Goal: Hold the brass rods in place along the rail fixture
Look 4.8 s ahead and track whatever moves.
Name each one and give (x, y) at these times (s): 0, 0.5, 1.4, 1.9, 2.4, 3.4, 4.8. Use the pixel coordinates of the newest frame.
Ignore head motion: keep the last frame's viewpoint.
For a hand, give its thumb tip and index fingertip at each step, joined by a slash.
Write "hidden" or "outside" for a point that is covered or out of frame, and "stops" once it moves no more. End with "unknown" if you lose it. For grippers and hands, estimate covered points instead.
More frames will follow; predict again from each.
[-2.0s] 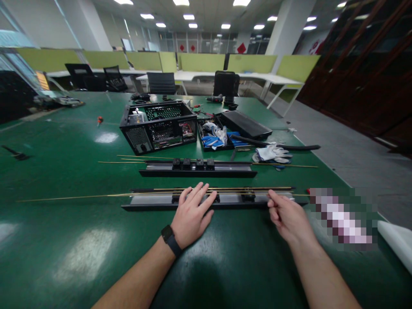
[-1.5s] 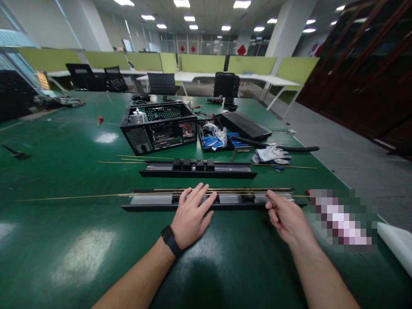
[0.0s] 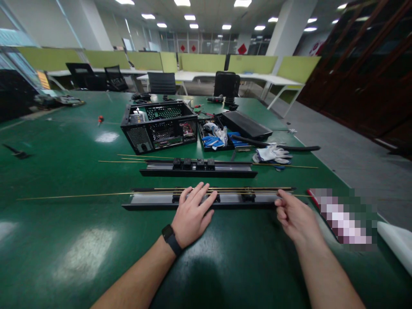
long thin brass rod: (273, 194) (267, 194) (242, 194) (225, 193) (207, 193) (177, 193) (155, 193)
right hand: (278, 188)/(281, 196) (275, 189)/(275, 195) (271, 189)/(271, 196) (273, 189)/(273, 195) (270, 189)/(270, 196) stops

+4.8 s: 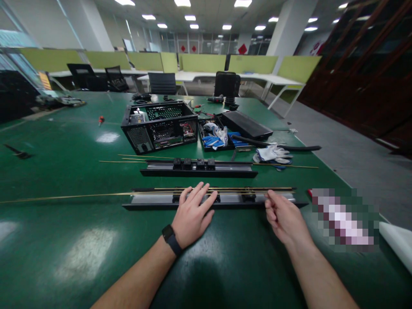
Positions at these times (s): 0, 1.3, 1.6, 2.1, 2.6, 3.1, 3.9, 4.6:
long thin brass rod: (154, 193) (149, 194) (155, 192) (164, 192) (175, 193) (191, 193) (213, 192) (227, 192)
right hand: (267, 189)/(267, 196) (272, 190)/(270, 195) (269, 189)/(267, 195) (268, 188)/(267, 196) (268, 189)/(267, 197) (267, 189)/(267, 197) (277, 187)/(277, 196) (270, 189)/(271, 196)

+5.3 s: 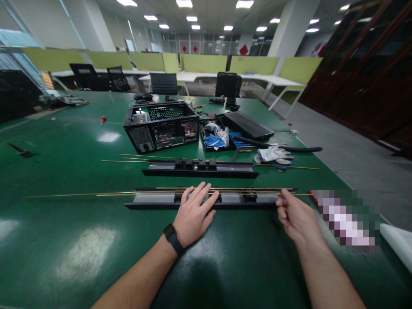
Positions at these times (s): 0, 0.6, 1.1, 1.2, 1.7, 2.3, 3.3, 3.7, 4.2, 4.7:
long thin brass rod: (245, 192) (258, 193) (273, 194) (273, 194) (280, 195) (289, 195) (291, 196) (288, 194) (294, 196) (290, 196)
right hand: (279, 188)/(280, 196) (274, 189)/(275, 197) (280, 188)/(282, 196) (274, 189)/(278, 197) (278, 188)/(281, 196) (285, 190)/(291, 198) (286, 192)/(287, 196) (274, 190)/(278, 197) (285, 191)/(286, 196) (283, 191)/(284, 195)

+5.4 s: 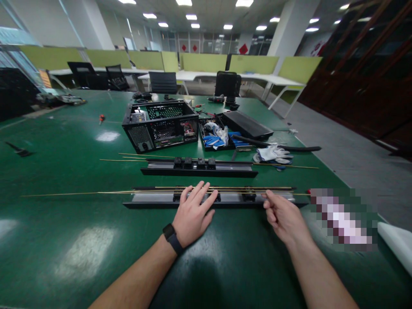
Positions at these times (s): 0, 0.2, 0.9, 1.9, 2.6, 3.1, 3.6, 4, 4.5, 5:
long thin brass rod: (260, 193) (246, 192) (205, 193) (188, 192) (172, 192) (159, 192) (156, 191) (153, 191) (150, 192) (148, 192)
right hand: (268, 190)/(268, 195) (279, 188)/(279, 194) (266, 190)/(267, 196) (268, 190)/(269, 197) (265, 191)/(268, 199) (264, 191)/(264, 196) (266, 190)/(266, 197) (265, 191)/(264, 196) (268, 190)/(268, 196) (267, 190)/(270, 197)

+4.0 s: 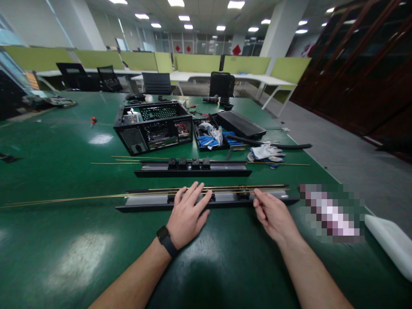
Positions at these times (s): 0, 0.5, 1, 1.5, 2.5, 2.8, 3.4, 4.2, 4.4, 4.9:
long thin brass rod: (145, 194) (142, 195) (141, 195) (137, 195) (134, 196) (136, 196) (146, 196) (155, 194) (172, 193) (182, 193)
right hand: (257, 189)/(257, 194) (260, 188)/(261, 194) (260, 188)/(263, 195) (256, 189)/(261, 198) (254, 190)/(255, 196) (263, 188)/(268, 196) (269, 186)/(270, 193) (261, 187)/(261, 193) (272, 185)/(273, 193) (271, 186)/(272, 192)

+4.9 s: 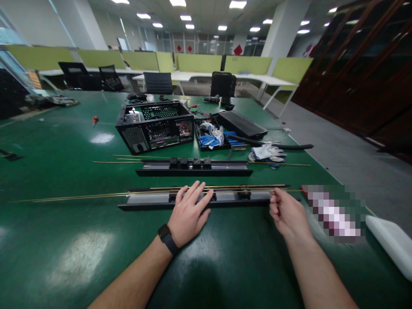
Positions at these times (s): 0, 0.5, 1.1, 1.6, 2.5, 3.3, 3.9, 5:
long thin brass rod: (183, 192) (193, 192) (210, 192) (219, 192) (249, 191) (262, 190) (270, 191) (268, 191)

